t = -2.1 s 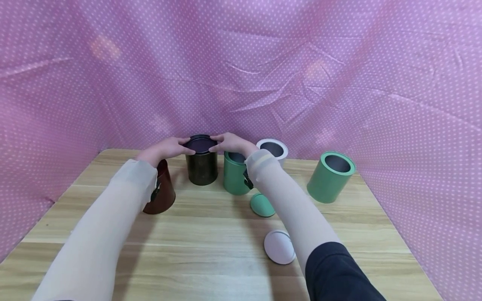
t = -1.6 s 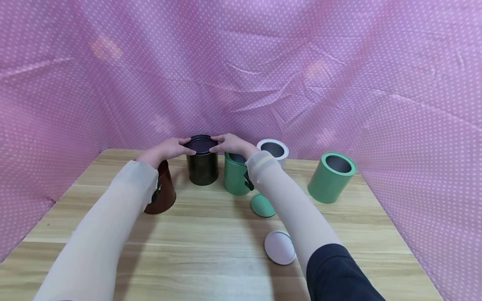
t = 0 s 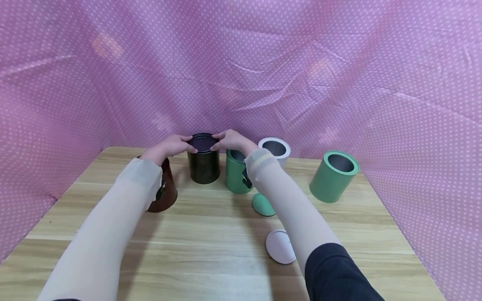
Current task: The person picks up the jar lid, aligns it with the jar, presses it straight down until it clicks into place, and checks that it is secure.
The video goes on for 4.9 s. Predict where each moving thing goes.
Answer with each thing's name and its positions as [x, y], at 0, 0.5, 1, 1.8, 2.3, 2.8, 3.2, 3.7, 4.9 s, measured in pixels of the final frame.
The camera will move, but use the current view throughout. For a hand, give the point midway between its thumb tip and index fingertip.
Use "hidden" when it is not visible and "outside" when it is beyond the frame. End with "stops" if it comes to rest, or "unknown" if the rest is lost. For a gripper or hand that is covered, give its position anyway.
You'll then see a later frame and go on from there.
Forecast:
right hand: [208, 143] [208, 143] [208, 145] [209, 143] [219, 132] [247, 138] [271, 149] [281, 173] [275, 202]

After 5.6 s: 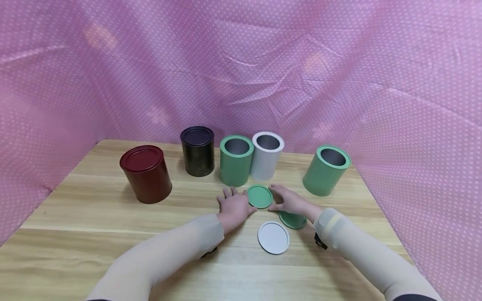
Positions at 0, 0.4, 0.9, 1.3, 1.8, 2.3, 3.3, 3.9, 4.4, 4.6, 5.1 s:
green round lid: [259, 196] [259, 197] [257, 197] [257, 199] [258, 199] [257, 199] [254, 193] [252, 185] [248, 179] [247, 178] [243, 171]
right hand: [266, 196] [264, 198] [263, 198] [263, 199] [262, 199] [262, 199] [258, 193] [256, 185] [253, 178] [253, 177] [250, 171]

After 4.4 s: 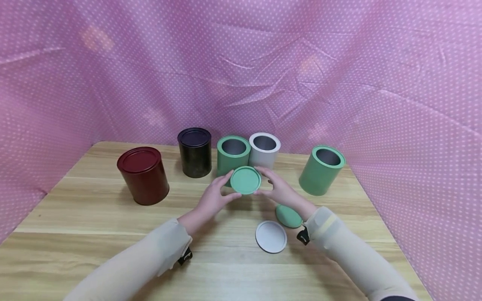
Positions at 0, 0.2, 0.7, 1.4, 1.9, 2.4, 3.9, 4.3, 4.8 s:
green round lid: [246, 181] [245, 180] [241, 173] [239, 159] [238, 147] [238, 141] [234, 145] stops
left hand: [234, 181] [234, 180] [229, 174] [227, 159] [226, 147] [226, 141] [224, 144] stops
right hand: [251, 180] [251, 179] [248, 173] [246, 159] [245, 148] [243, 141] [239, 146] stops

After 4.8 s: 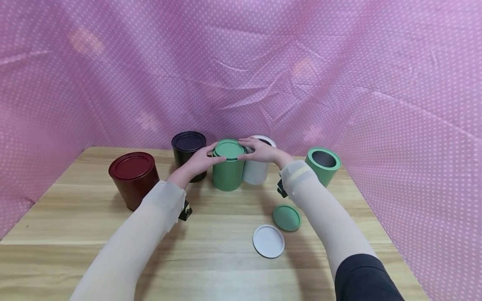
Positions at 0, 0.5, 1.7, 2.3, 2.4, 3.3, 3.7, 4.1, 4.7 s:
right hand: [234, 149] [233, 148] [234, 149] [233, 148] [233, 148] [234, 149] [233, 149] [235, 145] [253, 155]

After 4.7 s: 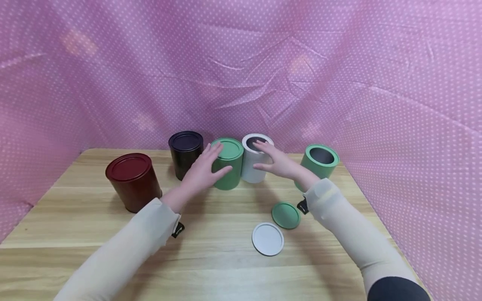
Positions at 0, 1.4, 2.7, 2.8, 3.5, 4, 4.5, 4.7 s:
white round lid: [267, 239] [267, 239] [268, 239] [268, 239] [268, 240] [268, 239] [268, 230] [268, 225]
left hand: [226, 157] [261, 224] [257, 237] [257, 237] [257, 238] [258, 237] [258, 230] [259, 226]
right hand: [250, 154] [279, 223] [274, 238] [274, 238] [274, 238] [274, 238] [275, 228] [274, 224]

